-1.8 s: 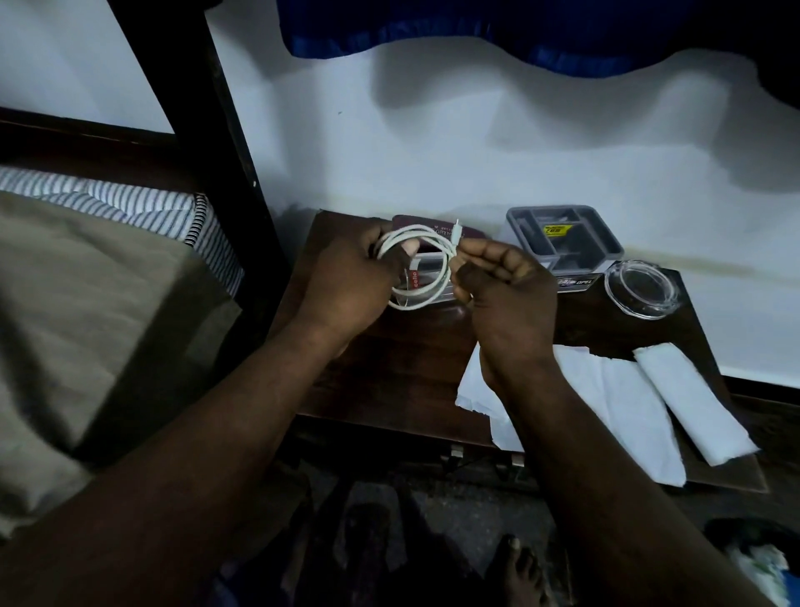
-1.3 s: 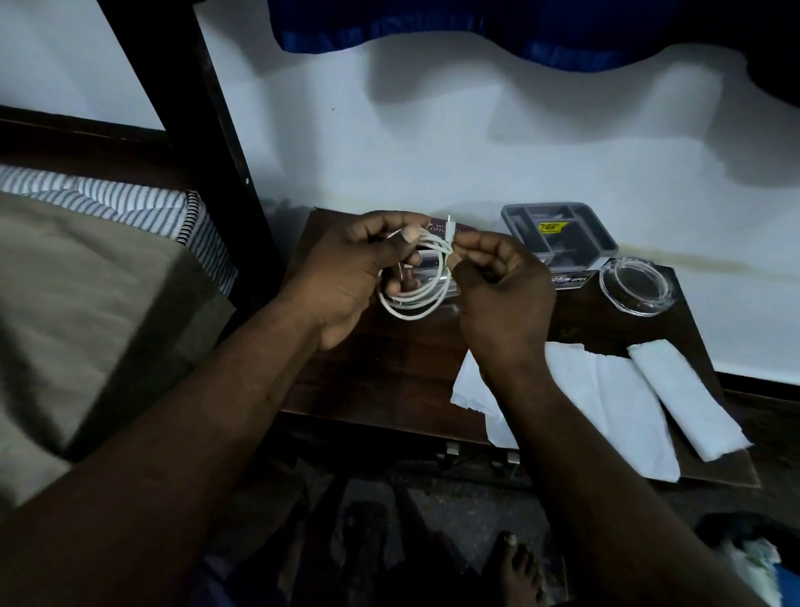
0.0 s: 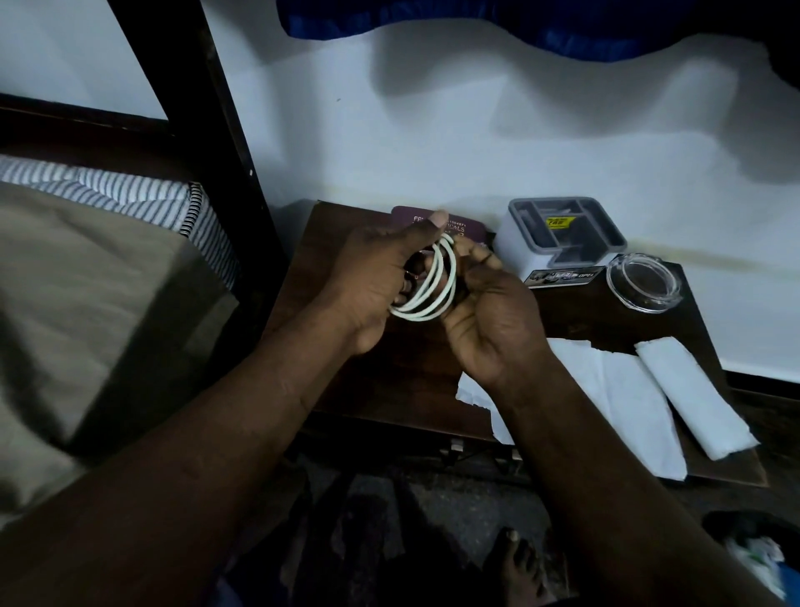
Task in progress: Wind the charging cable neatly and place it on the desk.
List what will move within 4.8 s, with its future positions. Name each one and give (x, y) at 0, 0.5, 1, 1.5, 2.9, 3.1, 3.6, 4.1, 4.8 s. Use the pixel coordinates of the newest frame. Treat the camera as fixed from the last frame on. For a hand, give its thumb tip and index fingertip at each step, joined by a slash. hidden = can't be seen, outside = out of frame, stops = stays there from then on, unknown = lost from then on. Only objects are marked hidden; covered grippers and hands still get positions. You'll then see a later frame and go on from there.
white charging cable: (424, 278) (422, 278) (441, 291) (438, 276) (425, 277) (387, 250) (355, 227) (354, 231) (337, 230)
left hand: (443, 218)/(440, 251) (419, 222)/(419, 236) (446, 232)/(437, 233) (435, 220)/(423, 223) (413, 261)/(412, 247) (366, 237)/(368, 220) (332, 221)/(323, 209) (337, 224)/(330, 192) (307, 221)/(298, 200)
right hand: (452, 268)/(447, 248) (445, 256)/(444, 253) (463, 268)/(463, 254) (436, 283)/(427, 247) (433, 254)/(424, 233) (414, 245)/(430, 223) (437, 252)/(450, 235) (433, 259)/(444, 241) (408, 256)/(423, 244)

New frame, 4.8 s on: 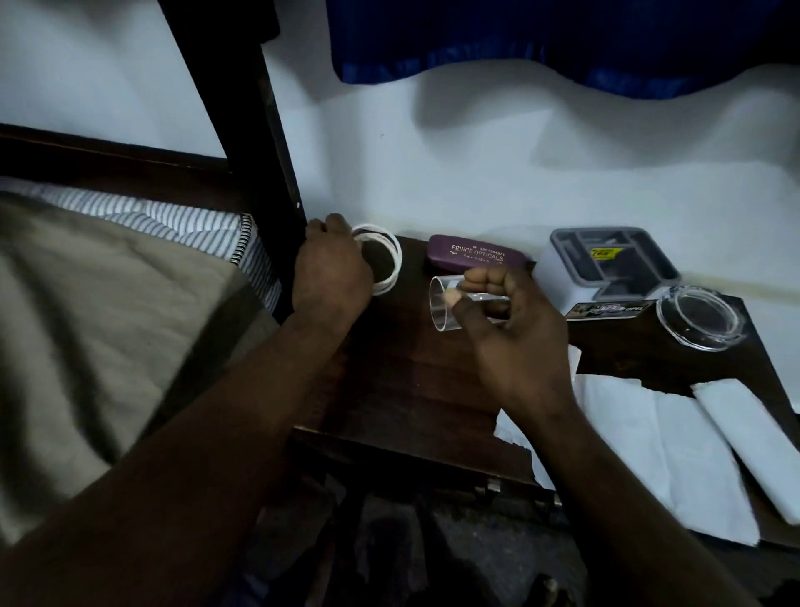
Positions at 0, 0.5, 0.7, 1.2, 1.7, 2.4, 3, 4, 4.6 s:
white charging cable: (376, 259) (488, 305) (515, 291) (562, 287) (509, 321) (489, 303) (489, 322) (450, 264) (468, 275)
left hand: (348, 251)/(340, 230) (469, 302)/(447, 276) (473, 293)/(454, 258) (506, 377)/(510, 354) (518, 267)/(519, 305) (502, 248)/(515, 286) (500, 269)/(501, 281) (410, 226)/(427, 249) (426, 239)/(449, 261)
right hand: (449, 290)/(464, 278) (496, 284)/(491, 297) (534, 269)/(535, 282) (584, 261)/(591, 298) (512, 303)/(509, 308) (526, 278)/(496, 275) (519, 289)/(517, 299) (490, 289)/(486, 282) (475, 293)/(475, 296)

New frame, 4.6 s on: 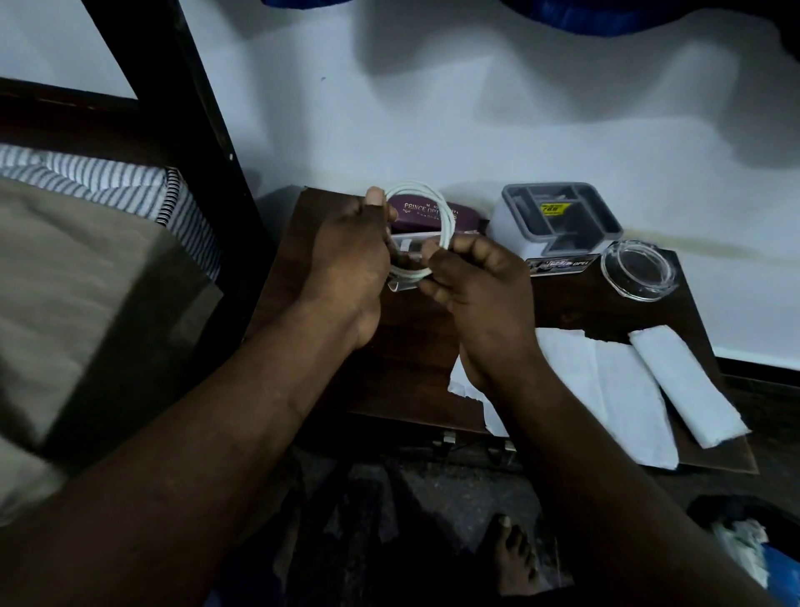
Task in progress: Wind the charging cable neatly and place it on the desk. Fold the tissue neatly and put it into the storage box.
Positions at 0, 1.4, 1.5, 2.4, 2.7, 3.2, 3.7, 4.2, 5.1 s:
white charging cable: (419, 230) (345, 211) (323, 212) (349, 219) (353, 216) (337, 217) stops
white tissue: (465, 379) (465, 379) (465, 379) (465, 379) (465, 379) (465, 379) (500, 353) (509, 348) (531, 359)
left hand: (372, 192)/(396, 214) (334, 207)/(332, 210) (317, 210)/(314, 209) (360, 244)/(337, 213) (354, 233)/(343, 224) (432, 226)/(428, 217) (507, 330)/(492, 320) (513, 363)/(489, 305) (547, 342)/(518, 309)
right hand: (424, 247)/(423, 251) (420, 234)/(442, 214) (422, 240)/(440, 223) (408, 257)/(419, 249) (427, 253)/(437, 247) (455, 267)/(456, 258) (566, 345)/(557, 347) (639, 406)/(643, 414) (588, 390)/(604, 394)

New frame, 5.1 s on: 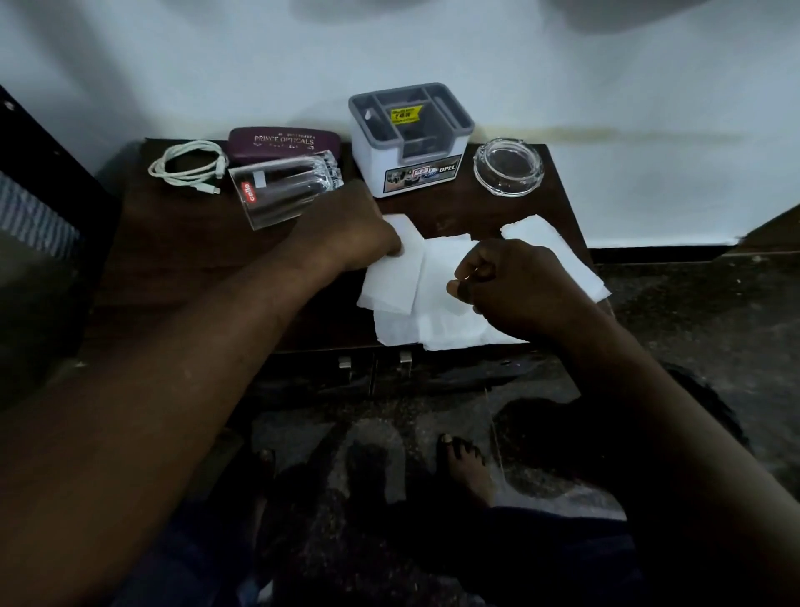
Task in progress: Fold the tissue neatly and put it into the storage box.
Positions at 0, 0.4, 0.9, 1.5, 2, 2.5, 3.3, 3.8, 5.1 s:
white tissue: (394, 267) (426, 251) (424, 252) (423, 252) (423, 267) (425, 265) (427, 285) (439, 288) (424, 264)
white tissue: (481, 328) (481, 328) (481, 328) (481, 328) (481, 328) (481, 328) (481, 328) (481, 328) (496, 292)
left hand: (406, 246)/(377, 221) (418, 245)/(411, 210) (424, 224)/(406, 233) (435, 237)/(421, 250) (419, 243)/(404, 252) (401, 268)/(391, 254) (395, 307)/(360, 256) (427, 266)/(411, 223) (419, 255)/(409, 228)
right hand: (448, 284)/(463, 284) (418, 244)/(446, 238) (409, 264)/(432, 240) (414, 271)/(433, 246) (451, 286)/(451, 259) (454, 277)/(466, 256) (457, 297)/(484, 273) (534, 266)/(555, 256) (483, 292)/(502, 275)

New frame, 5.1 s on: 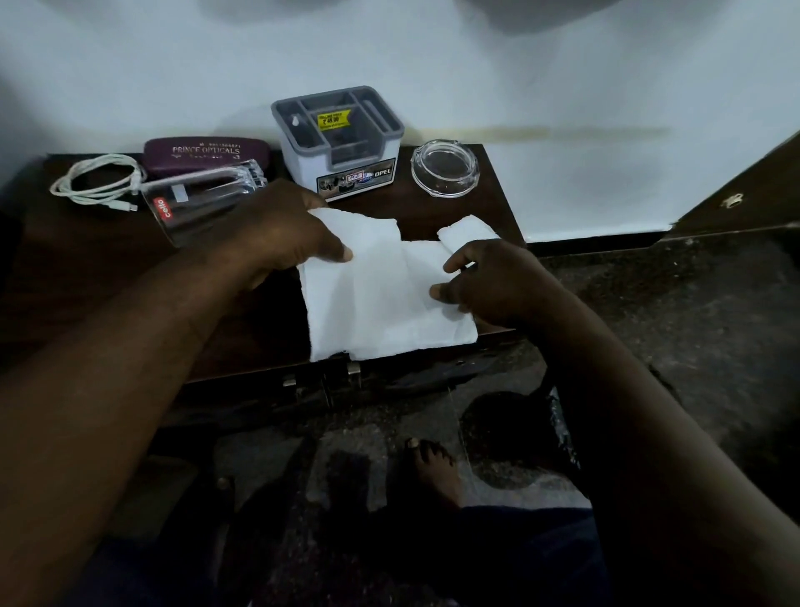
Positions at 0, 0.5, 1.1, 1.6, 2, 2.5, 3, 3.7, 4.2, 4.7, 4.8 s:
white tissue: (354, 273) (405, 276) (407, 289) (402, 291) (356, 308) stops
white tissue: (428, 297) (443, 285) hidden hidden hidden hidden hidden hidden hidden hidden hidden
white tissue: (468, 233) (468, 233) (468, 233) (468, 233) (468, 233) (477, 236) (419, 200) (379, 225) (368, 228) (391, 222) (403, 221)
left hand: (354, 264)/(343, 235) (395, 256)/(387, 238) (385, 242)/(361, 207) (363, 258)/(357, 204) (428, 288)/(429, 262) (423, 281)/(419, 261) (384, 199)/(409, 212) (387, 215)/(394, 204) (390, 217)/(389, 217) (391, 210)/(391, 206) (396, 202)/(388, 216)
right hand: (422, 296)/(442, 277) (459, 277)/(460, 279) (432, 289)/(447, 267) (436, 281)/(456, 269) (465, 289)/(465, 276) (452, 298)/(476, 293) (442, 211)/(451, 197) (401, 209)/(404, 235) (380, 219)/(393, 237) (415, 219)/(424, 227) (412, 217)/(426, 227)

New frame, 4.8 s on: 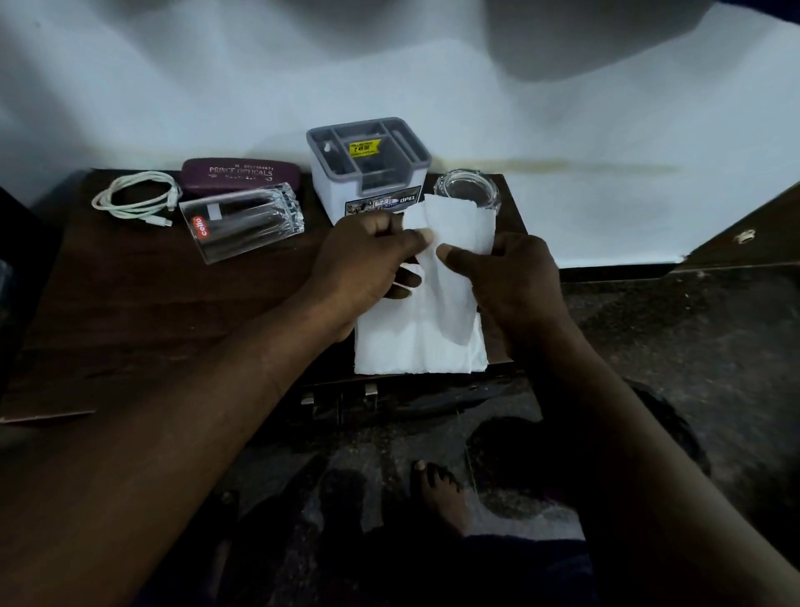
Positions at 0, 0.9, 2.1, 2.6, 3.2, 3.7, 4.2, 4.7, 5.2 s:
white tissue: (450, 260) (440, 271) (445, 277) (450, 277) (432, 280) (433, 286) (411, 318) (408, 321) (419, 316)
left hand: (425, 232)/(415, 244) (419, 236)/(428, 247) (406, 254)/(418, 251) (420, 239)/(427, 243) (424, 244)/(422, 255) (399, 252)/(389, 246) (369, 284)/(363, 266) (379, 287)/(353, 255) (378, 291)/(365, 249)
right hand: (440, 246)/(453, 256) (411, 253)/(441, 269) (437, 245)/(444, 240) (441, 243)/(449, 242) (426, 220)/(431, 255) (450, 264)/(447, 256) (446, 299)/(452, 281) (434, 307)/(449, 281) (454, 299)/(474, 275)

